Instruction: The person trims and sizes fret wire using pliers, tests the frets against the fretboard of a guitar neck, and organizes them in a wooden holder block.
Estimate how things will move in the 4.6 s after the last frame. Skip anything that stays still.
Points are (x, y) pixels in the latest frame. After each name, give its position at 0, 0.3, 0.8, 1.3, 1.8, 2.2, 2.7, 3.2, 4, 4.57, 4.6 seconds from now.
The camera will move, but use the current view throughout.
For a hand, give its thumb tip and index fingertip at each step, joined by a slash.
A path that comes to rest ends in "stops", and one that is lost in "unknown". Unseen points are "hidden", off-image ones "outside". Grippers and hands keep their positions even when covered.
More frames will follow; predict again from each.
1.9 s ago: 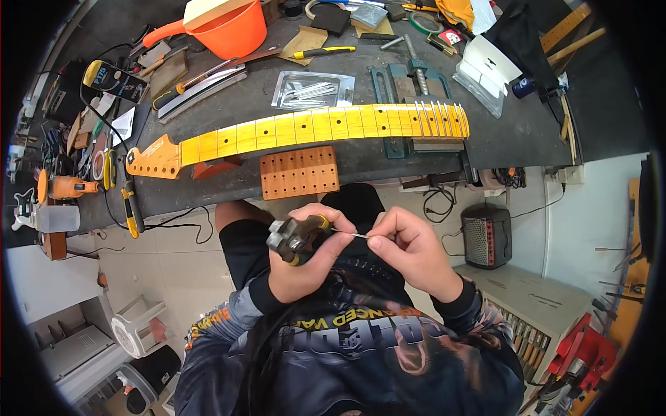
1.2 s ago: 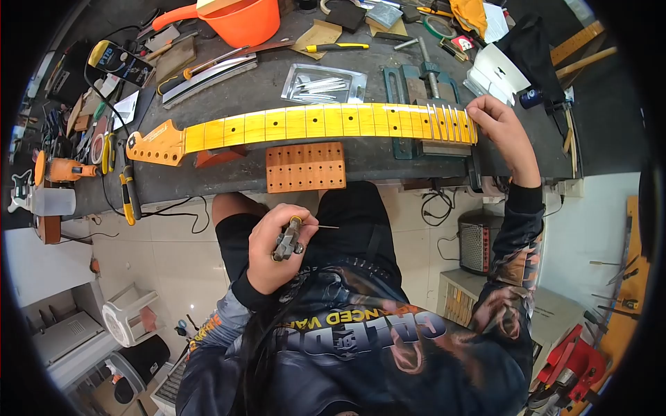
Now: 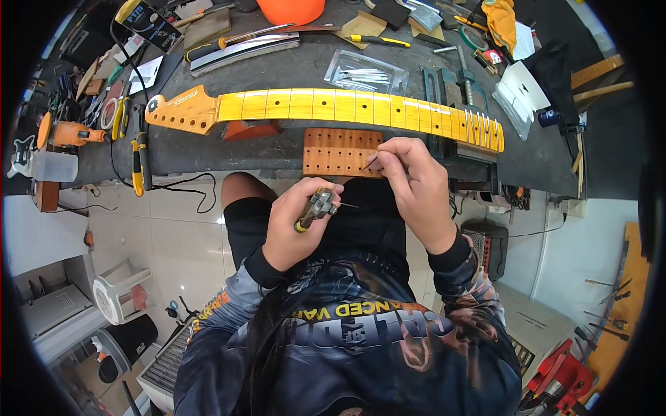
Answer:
pliers with yellow-green handles: (316, 208) (315, 204) (317, 198) (324, 195) (322, 194) (320, 197) (313, 198) (283, 201) (358, 160) (374, 169) (374, 169)
wooden holder block with holes: (342, 153) (342, 153) (342, 153) (342, 153) (342, 153) (342, 153) (342, 153) (342, 153) (339, 136) (346, 139) (347, 139)
silver fret wire piece: (347, 205) (350, 202) (352, 200) (358, 197) (358, 195) (355, 195) (351, 195) (325, 196) hidden hidden hidden
silver fret wire piece: (495, 135) (495, 135) (495, 135) (495, 135) (495, 135) (497, 134) (518, 108) (359, 162) hidden hidden hidden
left hand: (327, 209)/(332, 188) (336, 201)/(333, 187) (338, 200)/(333, 181) (344, 196)/(339, 176) (343, 194)/(341, 176) (344, 194)/(340, 177) (336, 195)/(333, 178) (311, 196)/(303, 179) (322, 158)/(337, 135) (339, 166)/(353, 144) (339, 168)/(353, 145)
right hand: (380, 157)/(382, 150) (376, 158)/(382, 149) (370, 173)/(373, 165) (370, 169)/(372, 160) (418, 175)/(418, 161) (502, 118)/(498, 115) (514, 118)/(510, 124) (370, 164)/(378, 158) (365, 168)/(370, 155) (367, 172)/(368, 151) (366, 173)/(368, 151)

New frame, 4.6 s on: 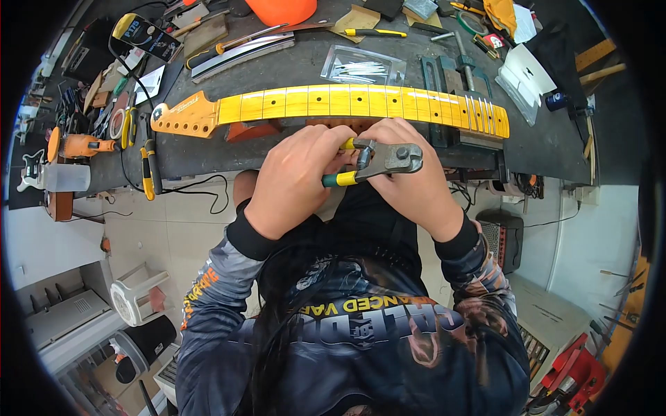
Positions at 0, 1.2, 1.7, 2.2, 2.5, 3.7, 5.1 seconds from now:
pliers with yellow-green handles: (371, 161) (279, 187) (275, 198) (273, 207) (279, 204) (284, 194) (280, 193)
wooden holder block with holes: (346, 133) (347, 141) (350, 143) (373, 148) (431, 43) (393, 40) (393, 40)
silver fret wire piece: hidden (369, 156) (385, 162) (407, 172) (414, 126) (421, 41) (421, 41)
silver fret wire piece: hidden (356, 155) (369, 161) (389, 169) (399, 120) (412, 39) (412, 39)
silver fret wire piece: (491, 119) (491, 119) (491, 119) (491, 119) (491, 119) (494, 115) (382, 21)
left hand: (337, 162)/(348, 138) (287, 179)/(274, 163) (280, 190)/(271, 178) (276, 207)/(271, 187) (278, 208)/(275, 190) (276, 199)/(274, 183) (270, 199)/(266, 183)
right hand: (365, 166)/(364, 144) (356, 172)/(357, 139) (359, 173)/(357, 153) (392, 192)/(412, 155) (447, 59)/(455, 30) (496, 99)/(494, 102) (383, 14)/(386, 13)

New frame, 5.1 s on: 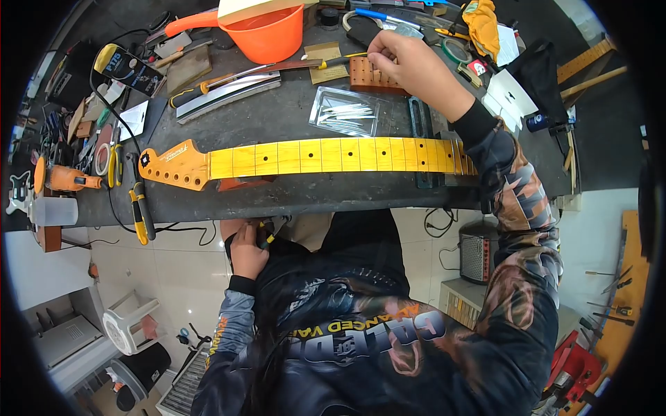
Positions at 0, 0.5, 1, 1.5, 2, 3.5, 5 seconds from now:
silver fret wire piece: (370, 62) (372, 66) (372, 72) (380, 76) stops
silver fret wire piece: (471, 156) (471, 156) (471, 156) (471, 156) (472, 156) (371, 74) (372, 75)
right hand: (372, 55)/(375, 53) (372, 54)/(375, 51) (374, 66)/(376, 61) (460, 77)/(459, 72) (470, 139)/(470, 141) (376, 68)/(381, 60) (470, 189)/(474, 151)

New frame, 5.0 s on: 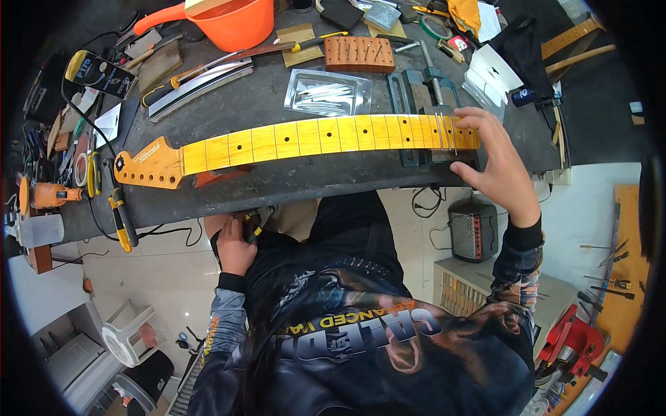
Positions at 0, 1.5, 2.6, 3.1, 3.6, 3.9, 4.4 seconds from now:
silver fret wire piece: (454, 133) (386, 8) (329, 48) (330, 51) (339, 54) stops
right hand: (460, 165)/(461, 124) outside/(402, 1) (325, 37)/(334, 35) (325, 51)/(333, 45) (461, 139)/(454, 99) (459, 153)/(456, 113) (457, 147)/(458, 116)

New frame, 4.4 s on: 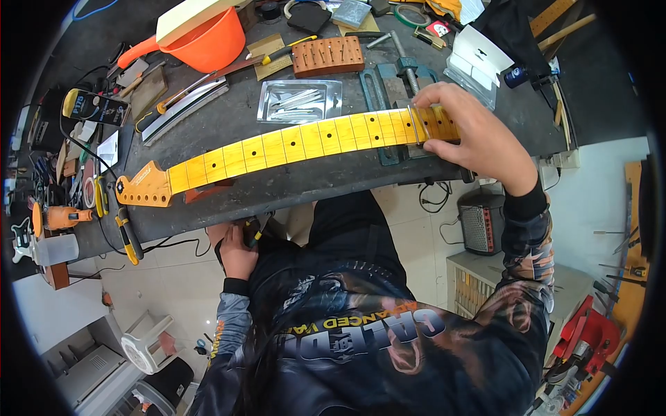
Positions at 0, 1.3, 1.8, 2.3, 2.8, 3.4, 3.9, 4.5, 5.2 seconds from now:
pliers with yellow-green handles: (254, 229) (251, 230) (250, 233) (249, 233) (247, 237) (224, 253) (270, 251) (286, 252) (281, 258)
wooden holder block with holes: (328, 56) (328, 56) (328, 56) (309, 60) stops
silver fret wire piece: (421, 124) (351, 41) (365, 43) (337, 42) hidden hidden (283, 222) (301, 227) (291, 233)
left hand: (252, 241)/(241, 222) (251, 242)/(239, 223) (246, 241)/(237, 227) (245, 241)/(235, 227) (244, 241)/(235, 228) (233, 257)/(227, 245) (269, 269)/(259, 234) (282, 277)/(275, 235) (284, 276)/(270, 251)
right hand: (432, 139)/(427, 106) (354, 40)/(356, 33) (363, 47)/(353, 15) (338, 62)/(320, 25) (304, 108)/(300, 97) (259, 76)/(266, 71) (294, 228)/(289, 219) (306, 235)/(301, 229) (296, 241)/(290, 234)

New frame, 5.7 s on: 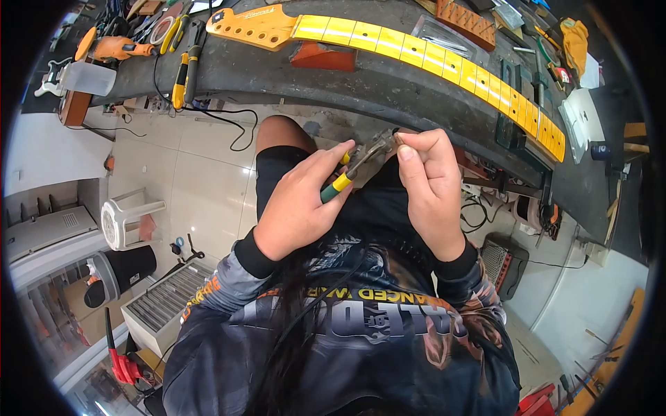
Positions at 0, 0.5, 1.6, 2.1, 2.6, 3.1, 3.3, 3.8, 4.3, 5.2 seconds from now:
pliers with yellow-green handles: (359, 164) (362, 168) (358, 168) (358, 168) (349, 167) (360, 166) (359, 166) (361, 166) (360, 169) (323, 139)
silver fret wire piece: (395, 139) (396, 143) (394, 142) (392, 142) (393, 143) (397, 138) (398, 136) (395, 140) (393, 141) (381, 146)
left hand: (347, 184)/(352, 145) (349, 188)/(355, 145) (347, 186)/(351, 148) (349, 186)/(351, 147) (347, 179)/(343, 165) (351, 182)/(351, 151) (351, 182)/(351, 150) (353, 183)/(351, 148) (353, 184)/(352, 152) (334, 153)/(322, 153)
right hand: (403, 151)/(397, 144) (400, 152)/(396, 146) (399, 152)/(394, 148) (395, 151)/(393, 145) (394, 152)/(394, 146) (403, 148)/(393, 148) (405, 147)/(393, 145) (397, 148)/(395, 145) (395, 151)/(394, 150) (384, 156)/(385, 154)

